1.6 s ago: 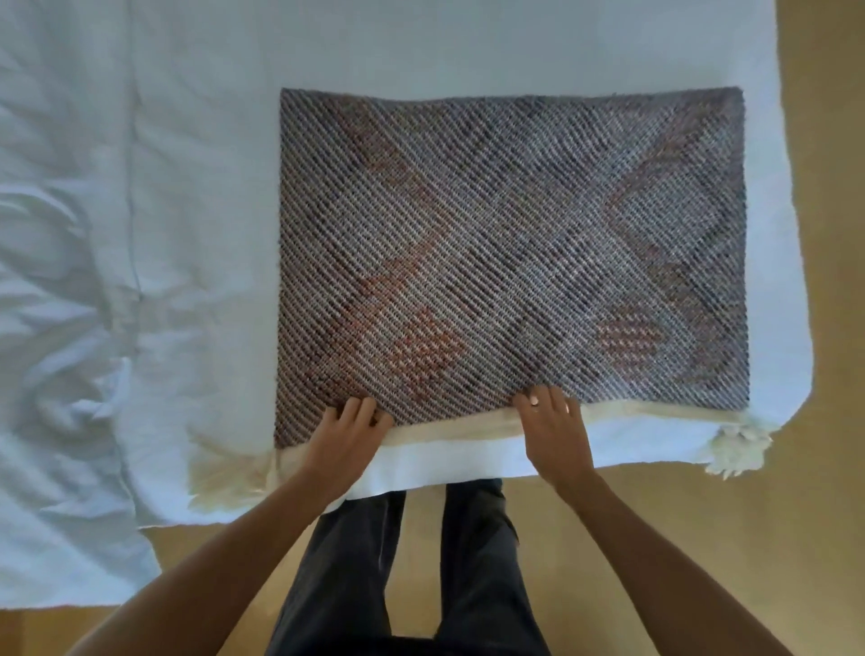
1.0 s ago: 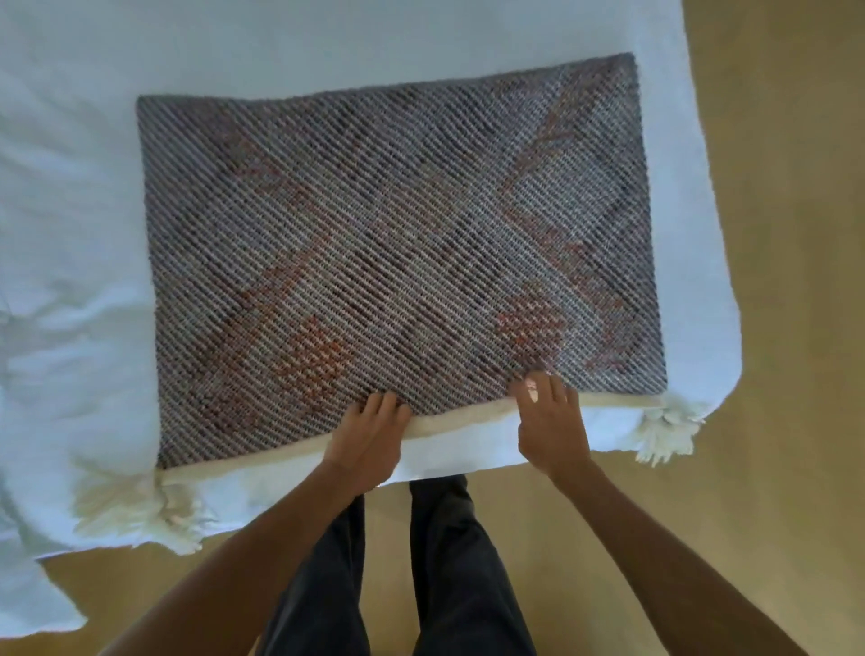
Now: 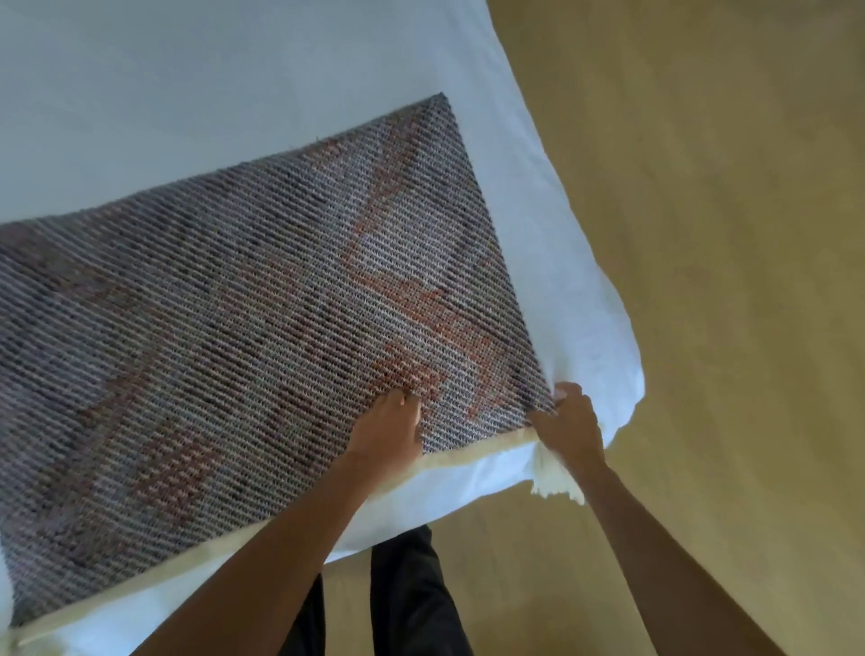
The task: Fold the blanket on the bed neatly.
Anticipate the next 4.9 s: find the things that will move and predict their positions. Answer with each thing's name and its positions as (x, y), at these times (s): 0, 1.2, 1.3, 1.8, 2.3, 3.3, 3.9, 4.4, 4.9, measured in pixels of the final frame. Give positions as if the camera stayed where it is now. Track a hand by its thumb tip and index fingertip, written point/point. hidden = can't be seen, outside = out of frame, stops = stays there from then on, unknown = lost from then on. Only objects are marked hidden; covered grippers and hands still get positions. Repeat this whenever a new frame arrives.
gray-brown woven blanket with tassels: (270, 354) (220, 366) (205, 369) (110, 397) (103, 395) (136, 385) (103, 389) (111, 362) (107, 347)
left hand: (415, 419)/(417, 401) (205, 293)/(194, 264) (165, 306)/(153, 276) outside outside outside/(39, 610) outside outside (47, 259)/(21, 227)
right hand: (532, 411)/(555, 391) (220, 500)/(237, 454) (179, 513)/(198, 467) outside/(5, 536) outside/(5, 557) (82, 562)/(83, 532) (111, 308)/(115, 284) (124, 251)/(138, 226) (170, 216)/(197, 171)

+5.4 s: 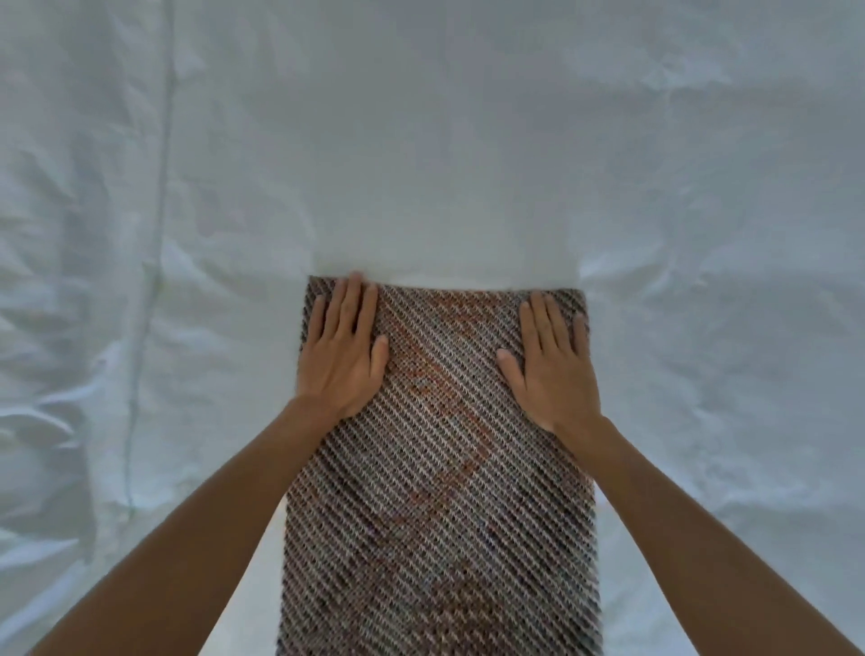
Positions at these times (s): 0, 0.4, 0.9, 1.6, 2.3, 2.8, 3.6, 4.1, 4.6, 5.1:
gray-brown woven blanket with tassels: (443, 473) (443, 479) (439, 597) (441, 655) outside outside (440, 626) (442, 655) (444, 640) outside
left hand: (385, 335)/(368, 284) (359, 328)/(363, 290) (304, 458)/(316, 422) outside outside (378, 585)/(351, 523) (428, 652)/(414, 587) outside/(269, 635) (343, 652)/(320, 602) outside
right hand: (503, 348)/(529, 301) (524, 332)/(514, 280) (570, 473)/(562, 431) outside outside (475, 599)/(506, 533) (452, 650)/(470, 586) outside/(583, 629) (537, 649)/(566, 609) outside

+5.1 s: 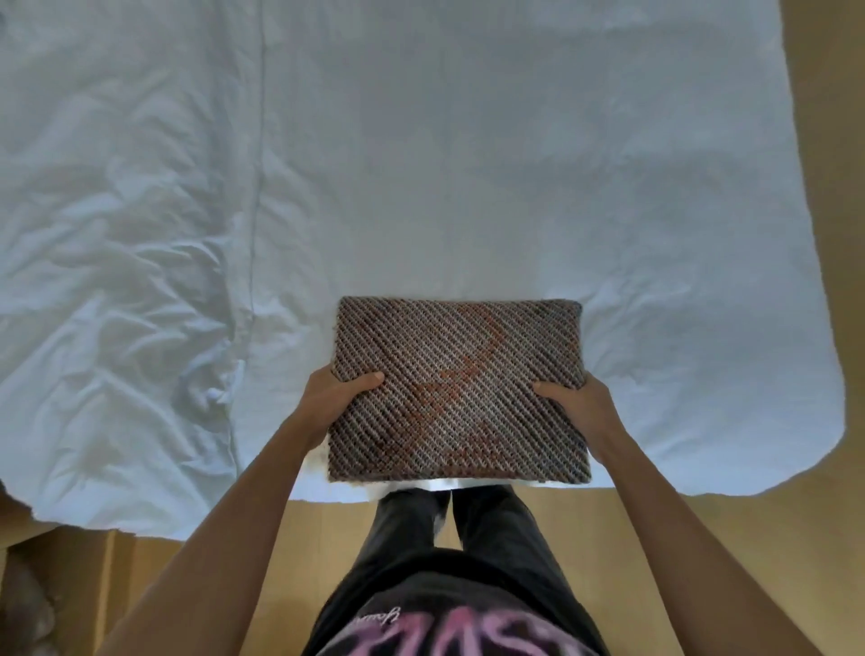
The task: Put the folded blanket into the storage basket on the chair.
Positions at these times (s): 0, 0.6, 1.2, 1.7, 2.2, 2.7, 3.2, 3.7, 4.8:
gray-brown woven blanket with tassels: (459, 390) (562, 504) outside outside outside outside outside outside hidden
left hand: (383, 378)/(367, 366) (502, 426)/(488, 394) outside outside outside outside outside unknown
right hand: (531, 384)/(548, 370) (656, 573)/(670, 557) outside outside outside outside outside outside unknown

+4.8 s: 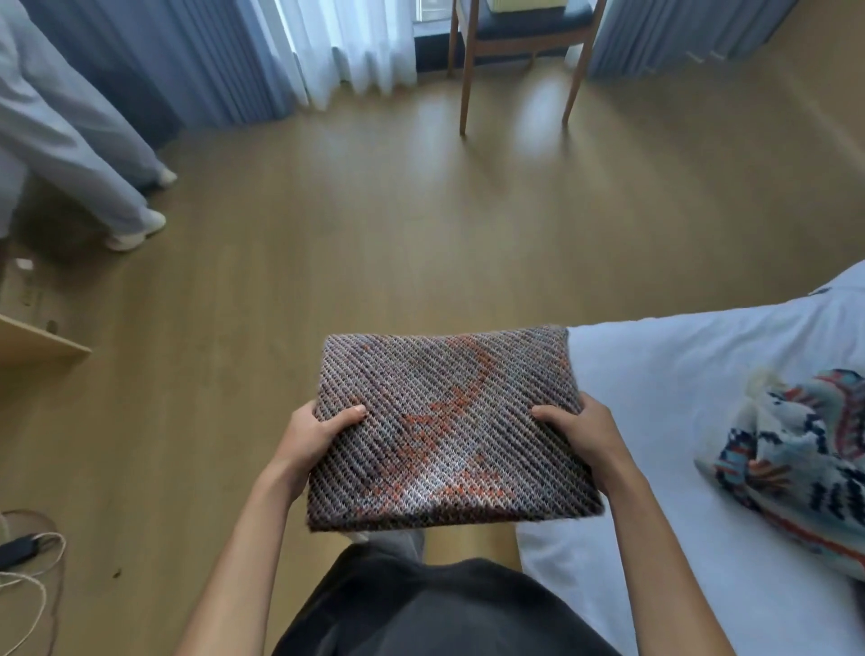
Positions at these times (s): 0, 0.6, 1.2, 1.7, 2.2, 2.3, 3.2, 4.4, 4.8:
gray-brown woven blanket with tassels: (450, 427) (459, 183) (533, 39) outside outside outside outside outside outside
left hand: (366, 408)/(355, 401) (397, 155)/(391, 158) (484, 14)/(474, 25) outside outside outside outside outside outside
right hand: (529, 408)/(543, 396) (523, 171)/(536, 174) (585, 33)/(596, 28) outside outside outside outside outside outside

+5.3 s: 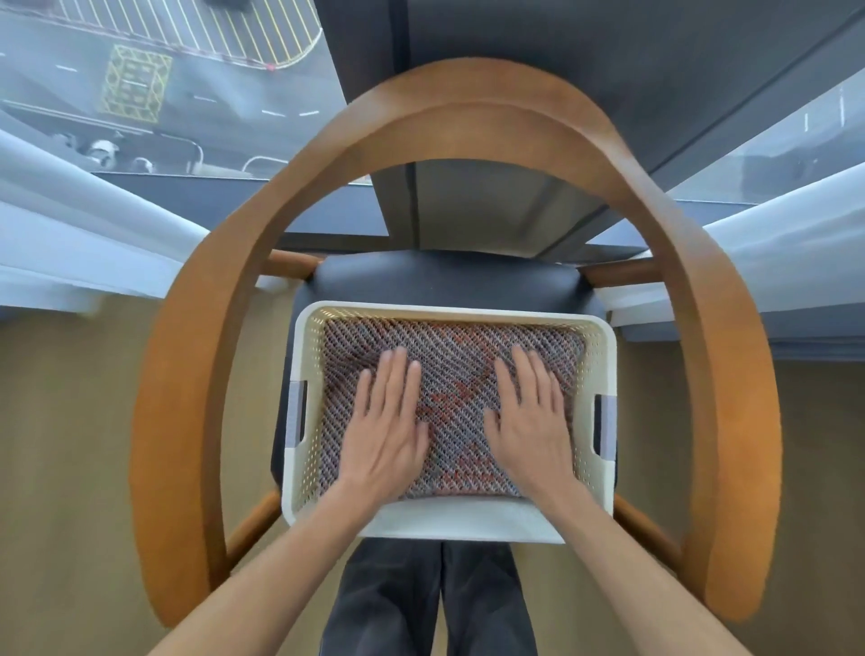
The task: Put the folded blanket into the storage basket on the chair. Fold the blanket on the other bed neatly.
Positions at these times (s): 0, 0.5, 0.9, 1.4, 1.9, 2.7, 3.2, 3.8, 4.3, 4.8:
gray-brown woven blanket with tassels: (451, 408) (447, 411) (448, 407) (475, 414) (475, 414) (475, 414) hidden hidden hidden hidden
left hand: (421, 415)/(409, 358) (395, 382)/(363, 338) (400, 436)/(377, 384) (403, 492)/(390, 494) outside outside outside outside outside outside
right hand: (492, 404)/(503, 363) (492, 386)/(530, 348) (482, 430)/(506, 382) (564, 512)/(556, 516) outside outside outside outside outside outside

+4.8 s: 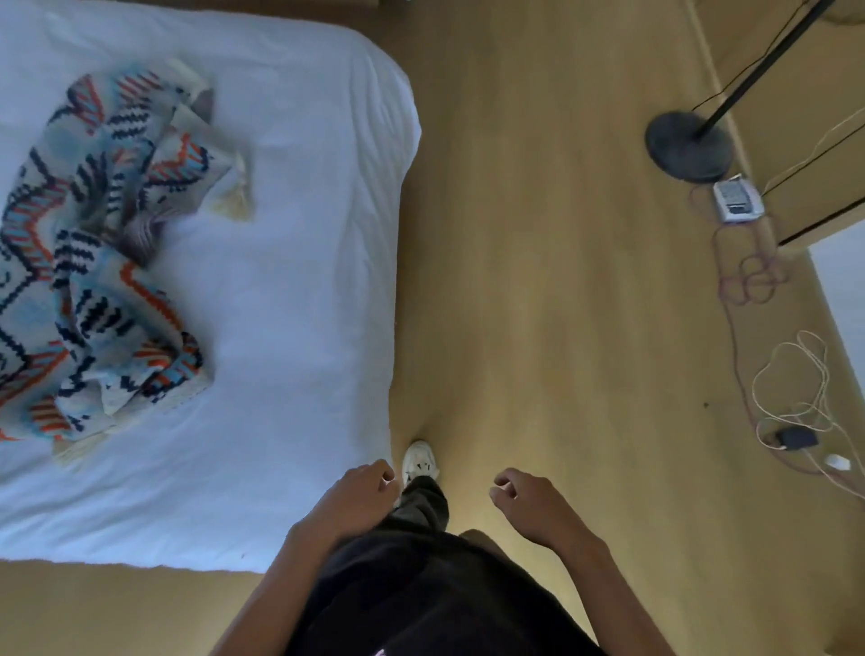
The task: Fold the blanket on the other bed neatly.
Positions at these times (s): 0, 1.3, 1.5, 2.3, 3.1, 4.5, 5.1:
blue, orange and cream patterned blanket: (97, 257) (97, 257) (97, 257) (97, 257) (118, 267) (168, 278) (175, 283)
left hand: (395, 476)/(396, 479) (360, 275)/(367, 281) (300, 271)/(310, 278) (212, 347)/(200, 360) (215, 417)/(217, 417) (81, 418)/(84, 421) (104, 401)/(93, 407)
right hand: (492, 485)/(493, 479) (378, 195)/(383, 205) (321, 188)/(325, 199) (192, 284)/(190, 293) (207, 351)/(216, 345) (50, 383)/(29, 395) (27, 377)/(15, 384)

